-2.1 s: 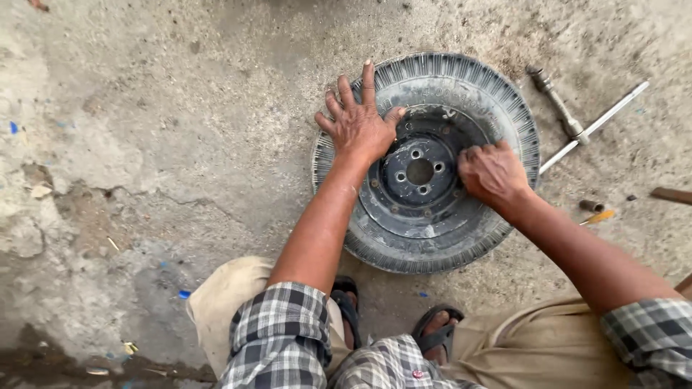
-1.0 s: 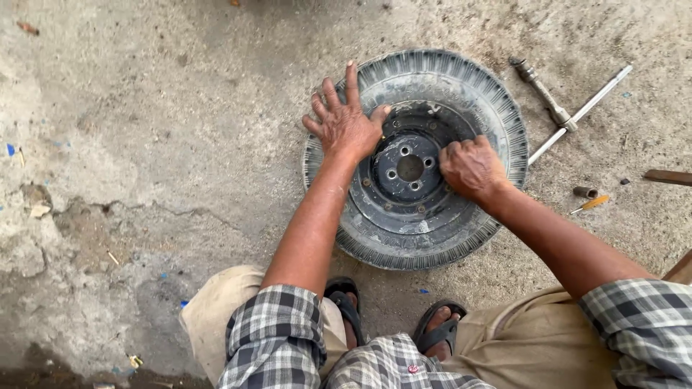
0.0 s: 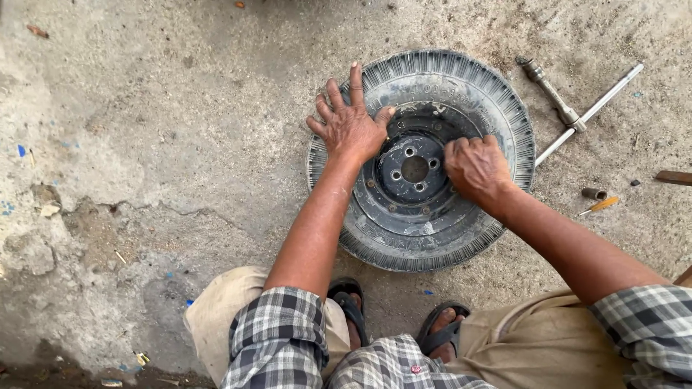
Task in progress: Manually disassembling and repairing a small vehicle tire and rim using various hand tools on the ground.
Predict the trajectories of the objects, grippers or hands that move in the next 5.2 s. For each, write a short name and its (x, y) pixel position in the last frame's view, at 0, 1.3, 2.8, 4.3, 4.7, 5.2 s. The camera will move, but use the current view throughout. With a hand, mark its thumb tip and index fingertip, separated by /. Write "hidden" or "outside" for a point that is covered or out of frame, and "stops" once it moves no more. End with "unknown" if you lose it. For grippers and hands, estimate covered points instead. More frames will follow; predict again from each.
left hand: (391, 112)/(354, 65) (387, 112)/(350, 67) (386, 113)/(350, 68) (382, 103)/(344, 53) (383, 105)/(345, 56) (387, 112)/(351, 67)
right hand: (458, 159)/(466, 158) (457, 160)/(465, 159) (454, 164)/(459, 161) (448, 149)/(458, 149) (450, 151)/(459, 150) (427, 200)/(423, 198)

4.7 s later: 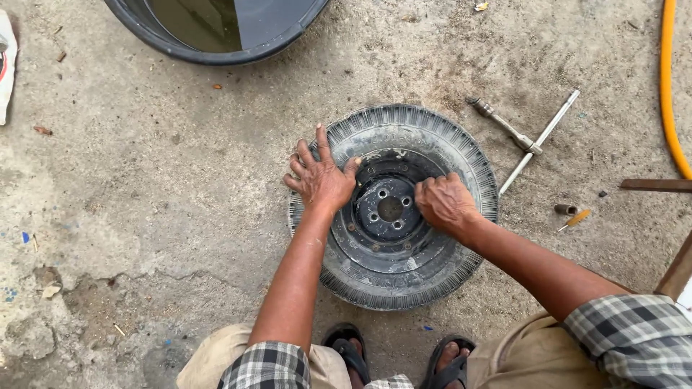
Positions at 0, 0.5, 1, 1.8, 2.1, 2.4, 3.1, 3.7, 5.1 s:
left hand: (358, 163)/(318, 126) (363, 168)/(325, 134) (349, 243)/(309, 233) (351, 254)/(317, 245) stops
right hand: (427, 196)/(436, 193) (410, 245)/(406, 244) (409, 259)/(418, 257) (429, 241)/(437, 243) (432, 236)/(439, 238) (394, 241)/(393, 231) (386, 257)/(381, 253) (379, 204)/(383, 203) (423, 150)/(423, 155)

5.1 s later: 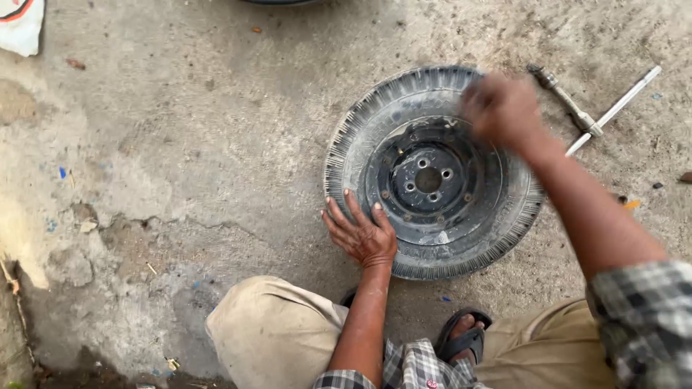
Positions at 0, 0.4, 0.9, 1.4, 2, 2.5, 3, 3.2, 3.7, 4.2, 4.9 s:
metal T-handle socket wrench: (595, 130) (595, 130) (595, 130) (604, 127) (595, 149) (495, 152) (473, 147) (477, 145) (478, 163) (492, 152) (480, 159)
right hand: (475, 98)/(473, 104) (519, 56)/(508, 52) (571, 85)/(588, 68) (605, 128)/(605, 127) (576, 153)/(580, 134) (485, 157)/(489, 131) (473, 152)/(457, 145) (486, 158)/(466, 157) (480, 164)/(483, 124) (496, 158)/(519, 93) (481, 160)/(465, 146)

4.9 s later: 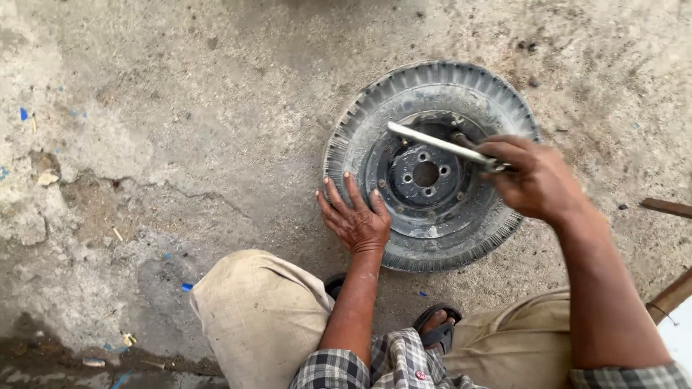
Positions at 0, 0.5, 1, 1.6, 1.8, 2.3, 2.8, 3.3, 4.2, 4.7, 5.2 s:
metal T-handle socket wrench: (497, 164) (576, 181) (517, 215) (507, 220) (505, 218) (510, 202) (510, 206) (515, 217) (504, 206) (509, 201) (502, 210)
left hand: (373, 191)/(347, 173) (373, 189)/(345, 171) (373, 191)/(346, 172) (389, 190)/(349, 163) (421, 159)/(393, 114) (490, 245)/(470, 218) (493, 281)/(470, 278) (483, 273)/(477, 267) (517, 276)/(500, 267) (460, 139)/(447, 139) (447, 127)/(439, 125)
right hand: (491, 165)/(479, 149) (558, 182)/(565, 175) (510, 218)/(515, 210) (500, 220)/(501, 213) (491, 211)/(496, 207) (509, 210)/(489, 206) (509, 224)/(503, 199) (532, 222)/(549, 187) (517, 213)/(495, 190) (498, 199)/(559, 167) (504, 217)/(482, 214)

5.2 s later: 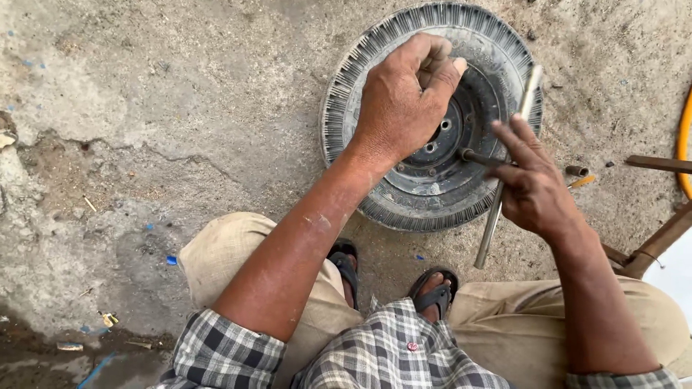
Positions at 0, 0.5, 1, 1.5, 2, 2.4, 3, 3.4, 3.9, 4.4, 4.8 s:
metal T-handle socket wrench: (508, 165) (505, 168) (505, 170) (491, 180) (488, 199) (474, 219) (478, 210) (480, 199) (485, 195) (482, 191) (492, 192)
left hand: (462, 64)/(452, 64) (465, 72)/(454, 69) (460, 71)/(447, 75) (467, 76)/(457, 66) (452, 223)/(445, 211) (439, 243)/(429, 236) (450, 284)/(433, 278) (472, 166)/(467, 145) (450, 127)/(440, 104) (443, 118)/(434, 97) (448, 121)/(439, 98)
right hand: (507, 175)/(485, 172) (482, 164)/(508, 141) (486, 174)/(497, 140) (471, 180)/(484, 148) (487, 203)/(452, 174) (455, 230)/(473, 211) (478, 217)/(485, 175) (472, 204)/(450, 190) (468, 189)/(478, 186) (475, 206)/(457, 196) (472, 197)/(478, 181)

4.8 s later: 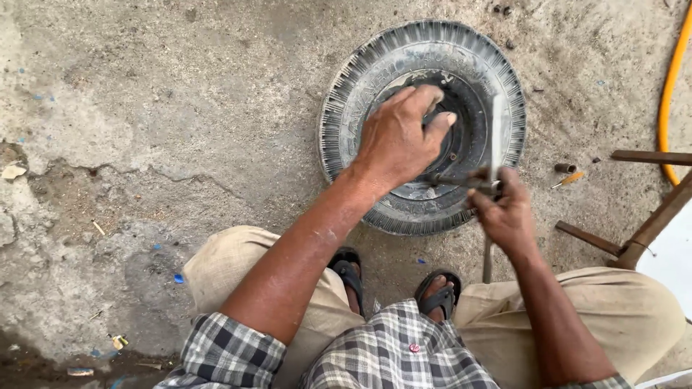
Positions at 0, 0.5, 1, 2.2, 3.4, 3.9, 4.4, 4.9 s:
metal T-handle socket wrench: (493, 186) (456, 189) (444, 182) (431, 195) (431, 195) (443, 154) (404, 172) (414, 177)
left hand: (448, 119)/(438, 99) (446, 117)/(436, 98) (454, 125)/(441, 111) (436, 84)/(428, 77) (438, 87)/(429, 80) (426, 71)/(421, 70) (434, 81)/(426, 71) (387, 175)/(379, 167)
right hand: (474, 192)/(478, 176) (442, 191)/(447, 181) (445, 190)/(419, 182) (434, 194)/(420, 180) (412, 203)/(432, 159) (425, 152)/(428, 141) (394, 155)/(397, 147) (435, 193)/(436, 176)

